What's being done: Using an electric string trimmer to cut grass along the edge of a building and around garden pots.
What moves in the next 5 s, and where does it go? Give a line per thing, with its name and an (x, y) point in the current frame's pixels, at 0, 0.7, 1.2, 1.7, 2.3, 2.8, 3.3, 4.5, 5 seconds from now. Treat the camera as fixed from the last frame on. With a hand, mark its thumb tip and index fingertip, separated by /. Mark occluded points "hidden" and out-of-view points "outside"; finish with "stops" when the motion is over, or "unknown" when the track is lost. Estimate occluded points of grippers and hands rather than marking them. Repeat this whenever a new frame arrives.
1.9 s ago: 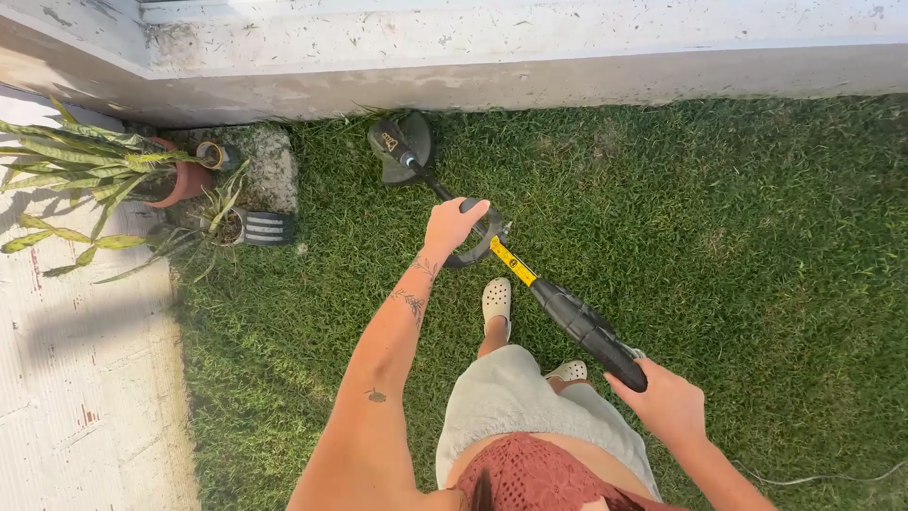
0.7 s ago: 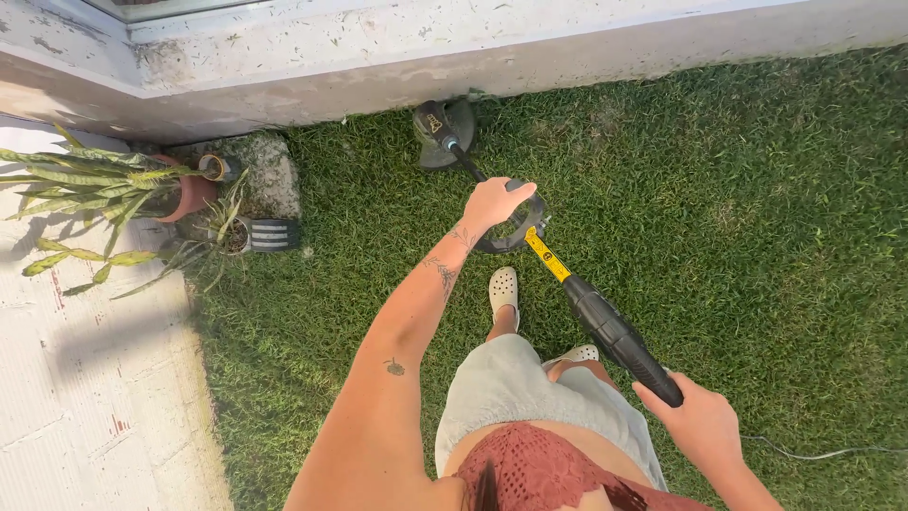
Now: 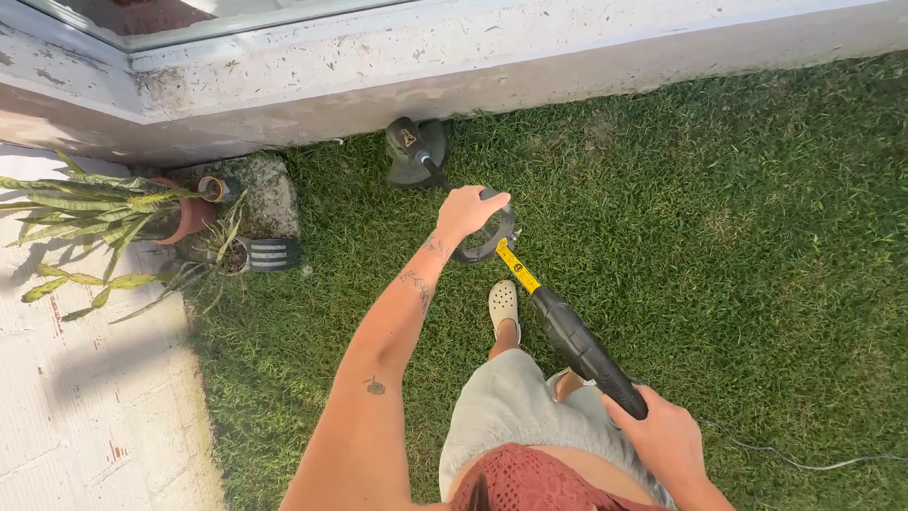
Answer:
black and yellow electric string trimmer: (512, 261) (525, 289) (432, 328) (424, 328) (275, 304) (308, 310) (235, 294) (216, 305) (231, 280)
left hand: (506, 192)/(489, 199) (530, 230)/(505, 239) (442, 263)/(417, 267) (443, 268)/(421, 271) (282, 244)/(259, 256) (310, 247)/(299, 259) (228, 233)/(240, 229) (213, 246)/(197, 263) (230, 221)/(235, 228)
right hand: (603, 395)/(618, 398) (598, 432)/(611, 432) (464, 469)/(481, 475) (443, 480)/(460, 495) (321, 446)/(347, 445) (329, 467)/(353, 487) (280, 426)/(314, 424) (246, 454)/(269, 475) (249, 415)/(288, 412)

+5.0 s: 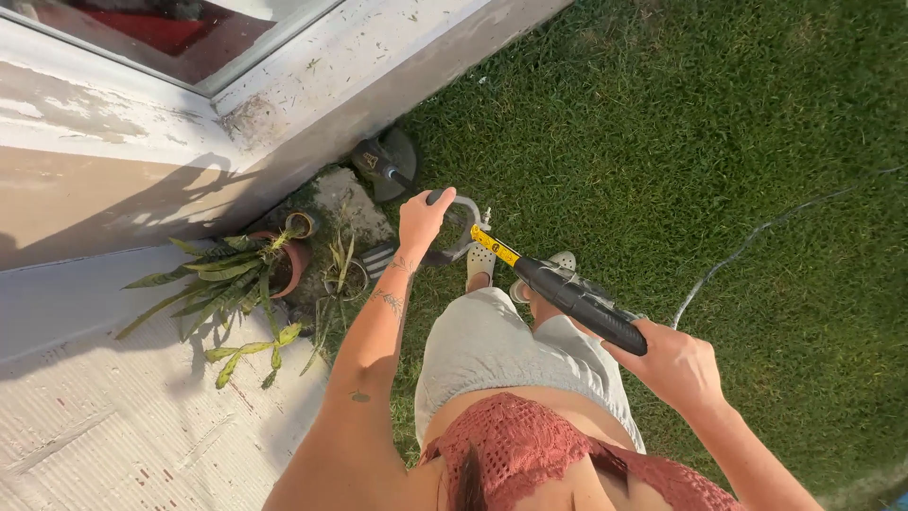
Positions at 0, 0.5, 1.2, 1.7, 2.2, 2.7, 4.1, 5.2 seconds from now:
black and yellow electric string trimmer: (491, 244) (629, 170) outside outside outside outside outside outside
left hand: (451, 193)/(444, 207) (608, 102)/(578, 125) outside outside outside outside outside outside
right hand: (608, 348)/(632, 333) (739, 304)/(758, 302) outside outside outside outside outside outside

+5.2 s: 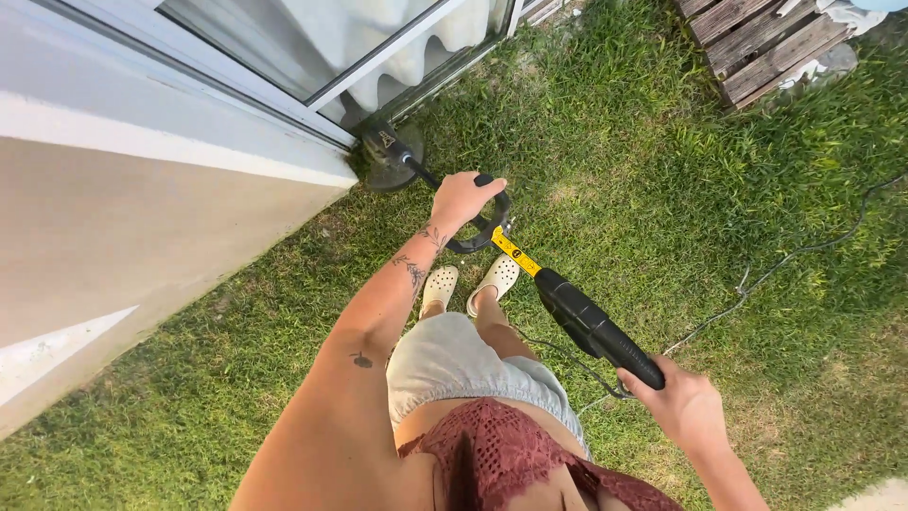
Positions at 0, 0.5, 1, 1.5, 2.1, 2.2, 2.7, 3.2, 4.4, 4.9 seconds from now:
black and yellow electric string trimmer: (511, 250) (530, 243) (476, 267) (644, 172) (779, 87) (772, 88) outside outside outside outside
left hand: (505, 181)/(482, 200) (515, 174)/(491, 193) (459, 199)/(427, 221) (644, 96)/(611, 116) (746, 16)/(720, 43) (734, 17)/(704, 49) outside outside outside outside
right hand: (624, 380)/(644, 361) (630, 393)/(662, 377) (589, 396)/(615, 385) (742, 314)/(766, 305) outside outside outside outside outside outside

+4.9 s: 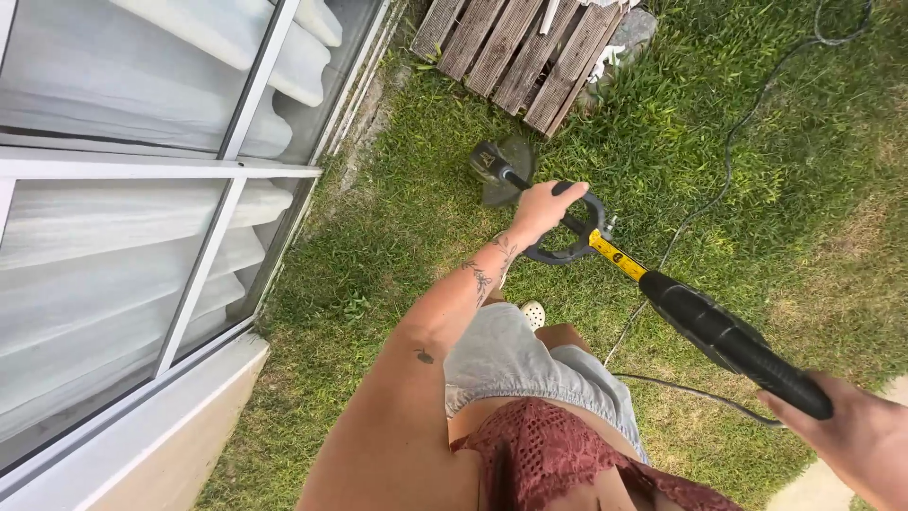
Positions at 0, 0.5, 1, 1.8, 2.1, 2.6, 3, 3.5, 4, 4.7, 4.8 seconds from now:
black and yellow electric string trimmer: (611, 253) (534, 171) (632, 266) (526, 202) (556, 215) (587, 244) (530, 181) (613, 259) (569, 222) (582, 238) (559, 217)
left hand: (587, 186)/(577, 210) (492, 111)/(478, 135) (605, 200)/(595, 212) (493, 137)/(481, 156) (535, 152)/(520, 166) (565, 180)/(547, 194) (501, 117)/(486, 133) (603, 190)/(585, 204) (552, 157)/(538, 175) (570, 175)/(555, 193) (540, 156)/(527, 175)
right hand: (767, 412)/(793, 387) (651, 278)/(681, 266) (762, 417)/(794, 390) (610, 320)/(637, 311) (641, 351)/(670, 346) (687, 394)/(719, 387) (610, 302)/(636, 296) (693, 417)/(722, 412) (640, 359)/(668, 352) (675, 380)/(703, 370) (651, 351)/(679, 338)

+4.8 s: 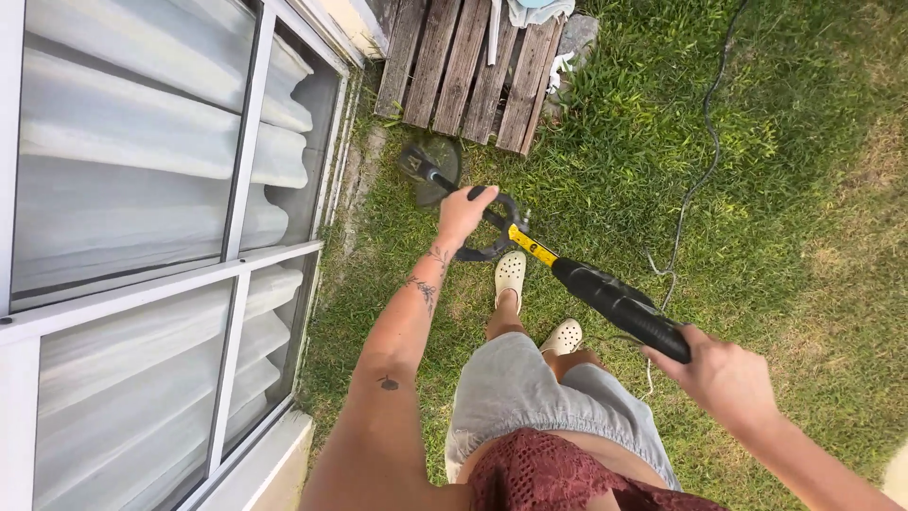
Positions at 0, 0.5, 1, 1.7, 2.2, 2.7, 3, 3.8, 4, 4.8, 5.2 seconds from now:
black and yellow electric string trimmer: (528, 243) (498, 227) (626, 325) (547, 351) (709, 436) (527, 418) (446, 440) (464, 414) (490, 420) outside (512, 492)
left hand: (496, 189)/(490, 209) (462, 173)/(458, 189) (599, 261)/(578, 283) (493, 299)/(488, 311) (675, 383)/(665, 392) (490, 372)/(492, 383) (396, 410)/(400, 431) (413, 385)/(425, 392) (431, 398)/(434, 421) (415, 485)/(421, 486) (456, 454)/(456, 471)
right hand: (651, 356)/(679, 335) (611, 345)/(641, 327) outside/(802, 486) (663, 436)/(682, 415) outside outside/(683, 485) (591, 493)/(603, 463) (629, 485)/(645, 453) (674, 464)/(681, 428) outside outside

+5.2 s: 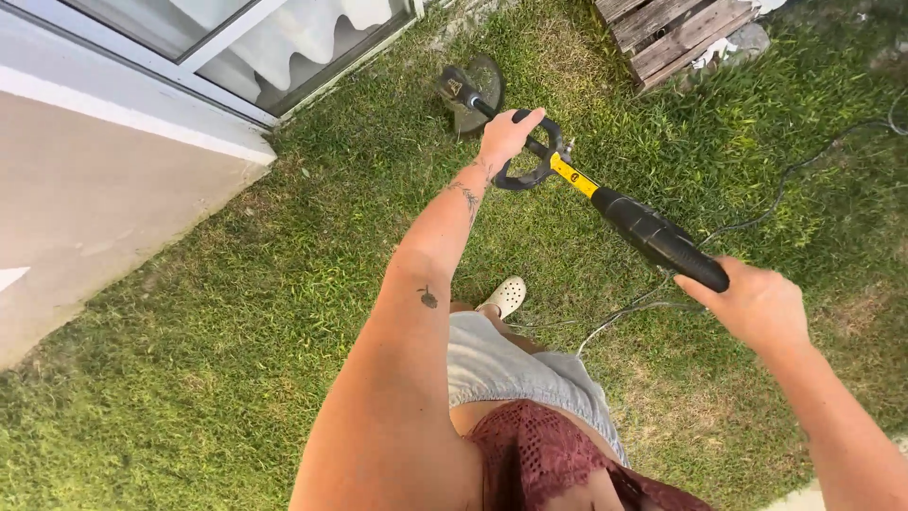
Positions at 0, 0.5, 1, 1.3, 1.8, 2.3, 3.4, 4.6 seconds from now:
black and yellow electric string trimmer: (569, 173) (408, 220) (365, 229) (434, 213) (380, 258) (382, 251) (498, 315) (452, 344)
left hand: (543, 108)/(523, 132) (371, 170)/(358, 192) (337, 175)/(330, 196) (407, 152)/(412, 175) (349, 210)/(346, 230) (329, 223)/(333, 244) (452, 269)/(442, 294) (398, 311)/(400, 330)
right hand: (683, 284)/(714, 283) (521, 292)/(546, 282) (472, 308)/(502, 293) (532, 339)/(573, 329) (499, 343)/(526, 328) (504, 266)/(526, 238) (649, 381)/(673, 356) (580, 375)/(594, 346)

